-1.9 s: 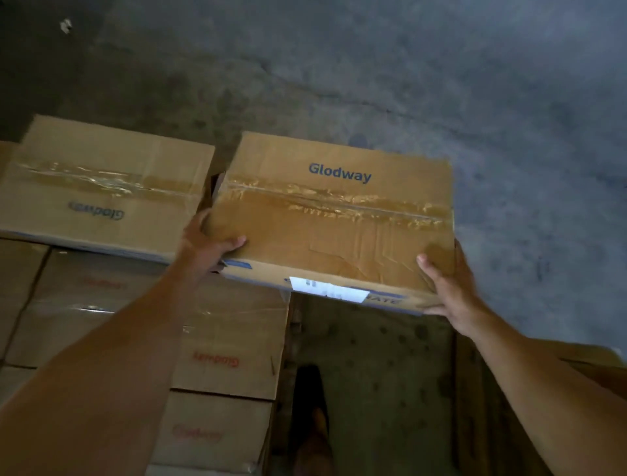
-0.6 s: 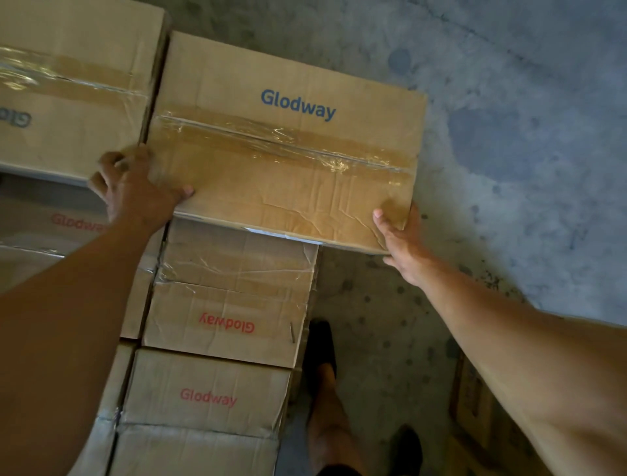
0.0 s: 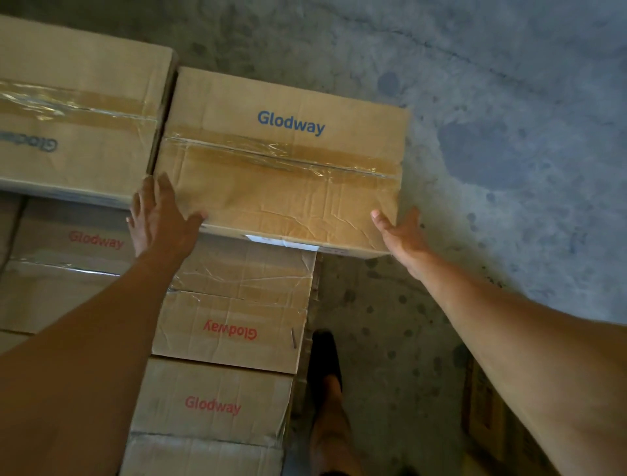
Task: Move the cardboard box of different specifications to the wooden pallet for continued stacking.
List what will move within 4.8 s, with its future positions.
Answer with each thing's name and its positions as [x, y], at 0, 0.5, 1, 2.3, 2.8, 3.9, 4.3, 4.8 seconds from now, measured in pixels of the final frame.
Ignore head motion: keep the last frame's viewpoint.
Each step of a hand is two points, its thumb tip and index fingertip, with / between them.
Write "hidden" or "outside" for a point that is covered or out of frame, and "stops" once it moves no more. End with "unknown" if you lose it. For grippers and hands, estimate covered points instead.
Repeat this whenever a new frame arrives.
Glodway cardboard box with blue stripe and white label: [282, 162] [286, 184] stops
left hand: [204, 210]/[158, 173] [432, 282]/[396, 239] outside outside outside unknown
right hand: [375, 207]/[414, 207] outside outside outside outside unknown

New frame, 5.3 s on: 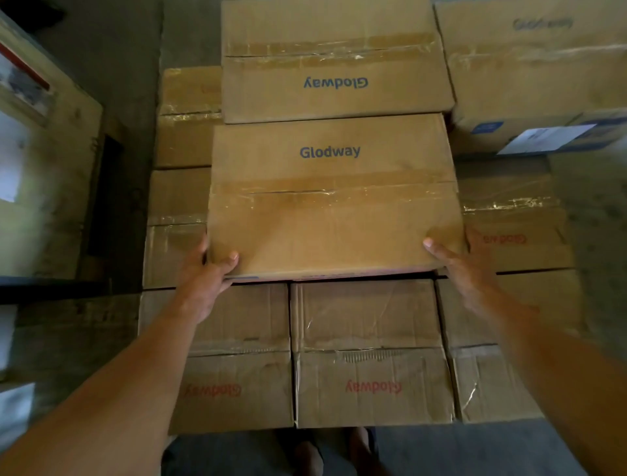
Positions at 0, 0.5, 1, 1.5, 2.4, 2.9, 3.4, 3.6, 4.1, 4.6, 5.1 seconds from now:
Glodway cardboard box with pink stripe: [335, 196] [335, 202] [339, 203] [339, 230] stops
left hand: [241, 255]/[214, 228] [243, 263]/[219, 235] [244, 256]/[210, 237] [535, 425]/[472, 317] unknown
right hand: [422, 241]/[442, 222] [430, 247]/[448, 226] [450, 246]/[481, 228] outside unknown

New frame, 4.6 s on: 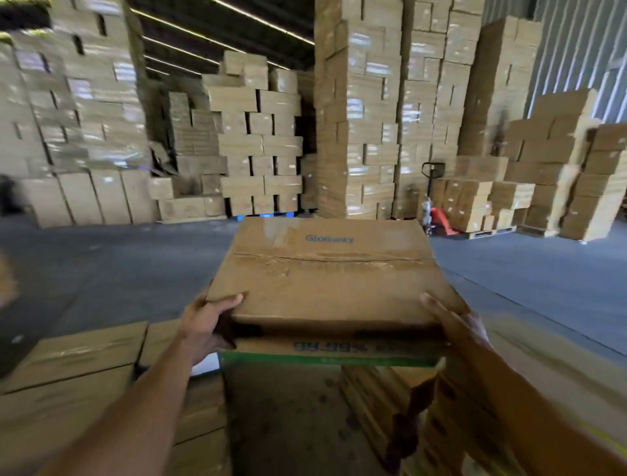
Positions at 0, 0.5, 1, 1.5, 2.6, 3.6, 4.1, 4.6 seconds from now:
Glodway cardboard box with green stripe: [333, 287] [109, 344] [128, 342] [178, 379] [198, 389] stops
left hand: [242, 299]/[234, 292] outside outside [91, 410]/[81, 411] [133, 414]/[115, 414] [141, 390]/[134, 387] [183, 332]/[182, 318] [299, 321]/[299, 295]
right hand: [422, 293]/[430, 291] [199, 339]/[227, 336] [197, 329]/[210, 332] [220, 351]/[229, 341] [233, 378]/[243, 374] [233, 376]/[253, 366] [255, 332]/[273, 326] [412, 361]/[454, 354]

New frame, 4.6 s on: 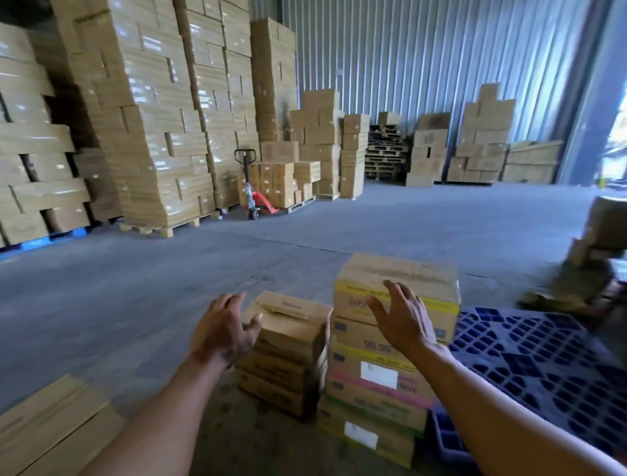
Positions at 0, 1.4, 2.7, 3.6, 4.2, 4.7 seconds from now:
cardboard box with yellow KB-2055 stripe: [397, 292] [391, 277] [327, 285] hidden outside outside
left hand: [259, 314]/[241, 293] [353, 271]/[341, 282] [275, 323]/[224, 320] unknown
right hand: [368, 295]/[385, 279] [434, 287]/[456, 298] [381, 273]/[380, 265] outside outside outside

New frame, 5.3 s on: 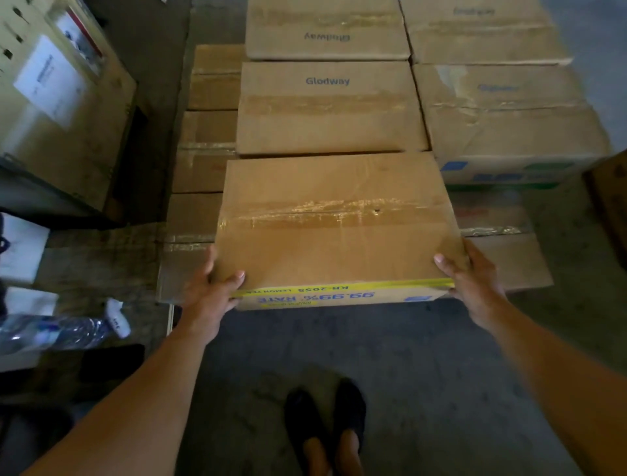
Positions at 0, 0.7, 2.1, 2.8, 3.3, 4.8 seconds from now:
right hand: [433, 252]/[452, 236] [419, 254]/[437, 239] unknown

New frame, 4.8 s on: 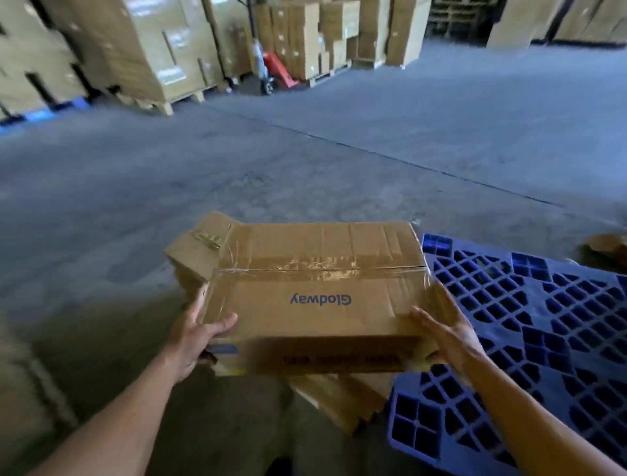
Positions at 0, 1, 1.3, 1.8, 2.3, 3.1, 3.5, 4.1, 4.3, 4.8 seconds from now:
Glodway cardboard box with yellow stripe: [321, 292] outside outside outside outside outside outside outside outside hidden
right hand: [410, 308]/[436, 283] outside outside outside outside outside outside/[49, 470] outside outside [92, 422]/[164, 370]

